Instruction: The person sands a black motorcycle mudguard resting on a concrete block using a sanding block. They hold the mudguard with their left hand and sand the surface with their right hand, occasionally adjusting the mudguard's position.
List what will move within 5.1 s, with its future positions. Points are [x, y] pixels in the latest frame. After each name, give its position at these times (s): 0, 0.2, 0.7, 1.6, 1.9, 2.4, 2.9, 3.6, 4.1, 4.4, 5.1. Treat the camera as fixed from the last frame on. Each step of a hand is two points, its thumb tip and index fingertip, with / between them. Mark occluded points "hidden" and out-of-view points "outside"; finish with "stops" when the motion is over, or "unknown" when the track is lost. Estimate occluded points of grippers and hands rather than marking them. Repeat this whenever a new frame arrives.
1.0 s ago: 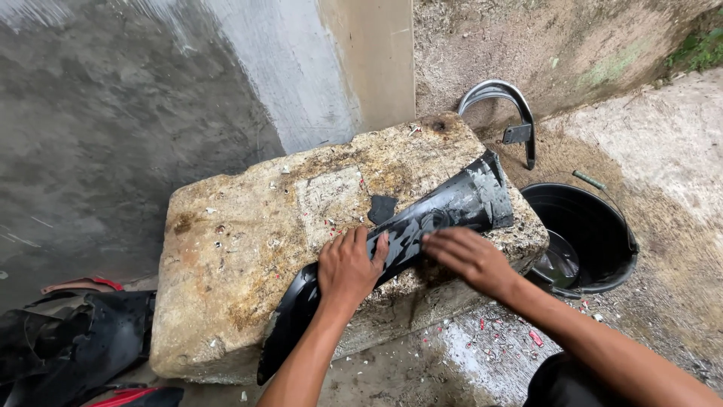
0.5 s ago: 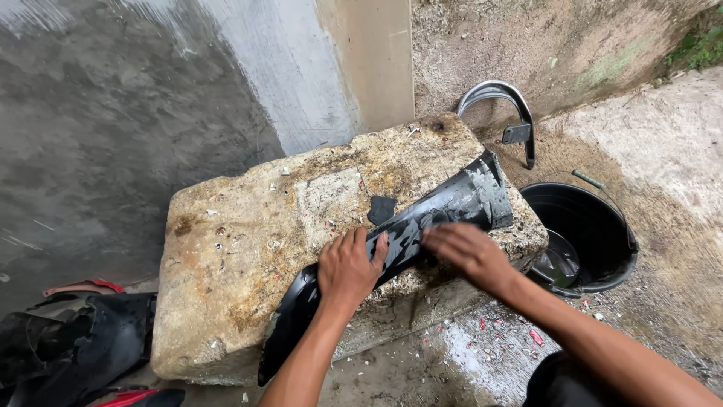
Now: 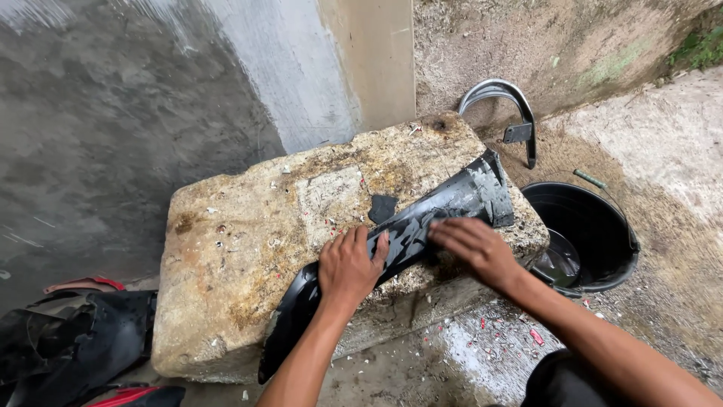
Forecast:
small dark sanding block: [436, 233] [426, 245] [429, 244] [434, 233] [432, 241] [440, 232] [440, 219] [414, 260] [415, 256] [433, 230] [420, 245]
right hand: [442, 239]/[430, 232] [433, 254]/[420, 245] [436, 253]/[422, 245] [441, 244]/[429, 235] [439, 250]/[427, 243] [445, 240]/[435, 232] [448, 228]/[434, 219] [421, 270]/[408, 266] [423, 266]/[409, 262] [442, 238]/[427, 230] [429, 251]/[415, 247]

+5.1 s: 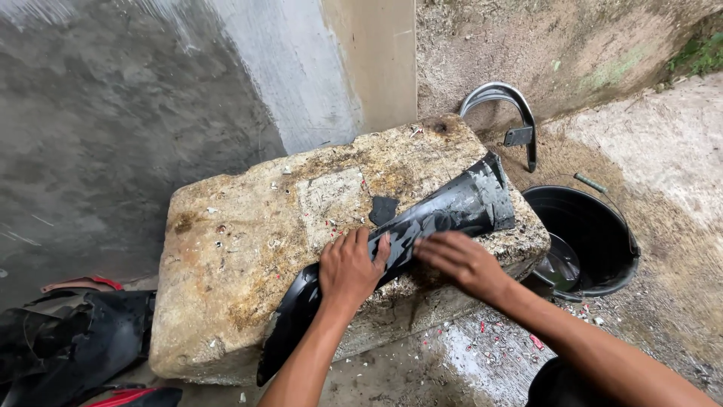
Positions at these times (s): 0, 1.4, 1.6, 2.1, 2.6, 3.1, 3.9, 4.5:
small dark sanding block: [421, 248] [430, 243] [430, 241] [418, 252] [410, 263] [408, 263] [447, 218] [414, 250]
left hand: [384, 241]/[365, 239] [385, 240]/[365, 239] [386, 239]/[366, 240] [386, 239]/[365, 239] [385, 238]/[365, 239] [384, 241]/[365, 238] [430, 254]/[387, 222] [405, 271]/[385, 221]
right hand: [430, 254]/[416, 250] [440, 250]/[425, 244] [440, 252]/[424, 242] [429, 262]/[413, 258] [417, 276]/[404, 270] [416, 274]/[399, 267] [461, 234]/[439, 220] [425, 261]/[406, 257]

